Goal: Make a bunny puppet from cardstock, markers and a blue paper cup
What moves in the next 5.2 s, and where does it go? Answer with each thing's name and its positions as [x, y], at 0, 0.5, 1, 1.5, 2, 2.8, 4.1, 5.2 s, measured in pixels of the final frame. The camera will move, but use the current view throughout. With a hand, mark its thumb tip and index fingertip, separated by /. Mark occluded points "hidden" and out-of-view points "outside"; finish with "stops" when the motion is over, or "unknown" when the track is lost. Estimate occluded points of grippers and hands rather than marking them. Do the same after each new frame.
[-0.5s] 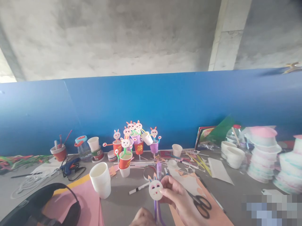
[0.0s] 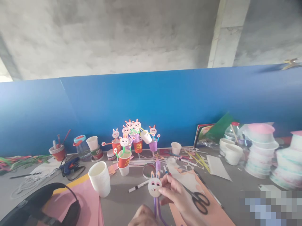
blue paper cup with purple straws: hidden [156, 220] [154, 214] [157, 214] [157, 216] [159, 217] [156, 211] [157, 209]
right hand: [157, 187]/[161, 189] [156, 186]/[160, 188] [155, 186]/[160, 188] [155, 186]/[161, 187] [154, 188]/[157, 191] [155, 186]/[157, 190] [155, 200]/[158, 195] [156, 198]/[159, 195]

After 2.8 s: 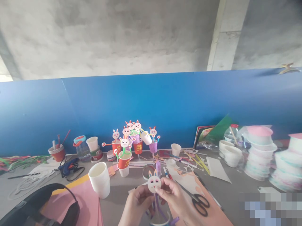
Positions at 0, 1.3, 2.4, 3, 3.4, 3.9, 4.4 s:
white paper bunny face: [154, 184] hidden hidden hidden hidden [164, 203] [164, 203]
blue paper cup with purple straws: [159, 218] [156, 213] [158, 211] [156, 211] [155, 213] [157, 215] [156, 215]
left hand: [158, 197]/[156, 197] [153, 192]/[153, 197] [154, 188]/[152, 195] [154, 191]/[150, 197] [153, 195]/[150, 198] [152, 194]/[151, 201] [154, 189]/[150, 200]
right hand: [155, 187]/[158, 192] [156, 202]/[158, 196] [156, 199]/[159, 196] [154, 201]/[158, 197] [153, 195]/[158, 196] [155, 194]/[158, 194] [154, 193]/[157, 193]

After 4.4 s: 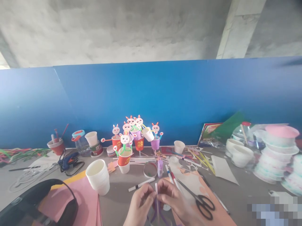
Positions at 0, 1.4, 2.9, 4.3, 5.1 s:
white paper bunny face: [167, 207] [165, 203] [157, 188] stops
blue paper cup with purple straws: [158, 220] [156, 225] [156, 215] outside outside
left hand: [155, 191]/[152, 201] [157, 203]/[152, 199] [157, 195]/[161, 199] [157, 196]/[162, 198] [157, 195]/[163, 201]
right hand: [156, 196]/[160, 195] [173, 207]/[168, 199] [160, 185]/[161, 189] [157, 192]/[158, 195] [157, 192]/[161, 196]

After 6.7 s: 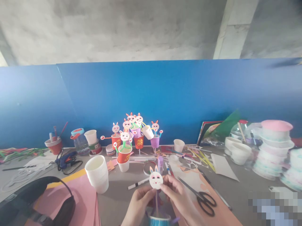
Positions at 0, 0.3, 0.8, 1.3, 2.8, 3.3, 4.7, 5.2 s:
white paper bunny face: [156, 180] [158, 178] [154, 180] [150, 181] [148, 181] [142, 180] [133, 182] [128, 178]
blue paper cup with purple straws: [159, 220] [160, 220] [167, 208] stops
thin roll of white tape: [150, 168] [150, 168] [150, 168] [150, 168] [150, 168] [150, 168] hidden [140, 170]
left hand: [157, 187]/[162, 195] [156, 191]/[156, 204] [150, 182]/[152, 182] [153, 186]/[150, 176] [146, 181]/[148, 179] [138, 175]/[143, 175] [137, 173]/[136, 174] [136, 174]/[136, 172]
right hand: [159, 183]/[165, 190] [161, 181]/[166, 188] [159, 183]/[164, 190] [159, 190]/[158, 195] [185, 169]/[182, 168] [188, 164]/[187, 167] unknown

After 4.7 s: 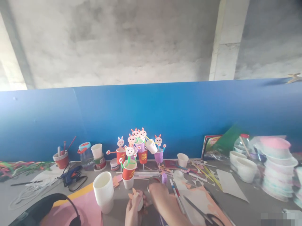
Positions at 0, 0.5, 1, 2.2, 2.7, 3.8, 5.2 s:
white paper bunny face: [138, 201] [134, 197] [148, 219] hidden [140, 214] [148, 212] [163, 221]
thin roll of white tape: hidden [146, 189] [160, 193] [162, 197] [157, 195] [156, 191] [144, 199]
left hand: [142, 191]/[141, 192] [141, 192]/[141, 190] [159, 213]/[161, 215] unknown

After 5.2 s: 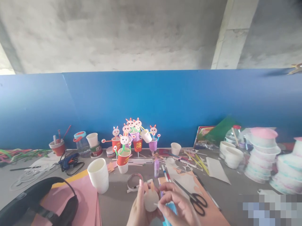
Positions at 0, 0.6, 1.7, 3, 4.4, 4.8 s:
white paper bunny face: [151, 200] [152, 200] [153, 192] [153, 196] [155, 214] [155, 214]
left hand: [141, 179]/[157, 191] [142, 180]/[157, 185] [156, 190]/[152, 195] [156, 194]/[156, 196] [157, 207]/[156, 212] [159, 201]/[157, 213]
right hand: [161, 201]/[161, 209] [156, 198]/[157, 204] [164, 193]/[162, 179] [163, 195]/[155, 196] [166, 198]/[167, 201] [166, 199]/[168, 202]

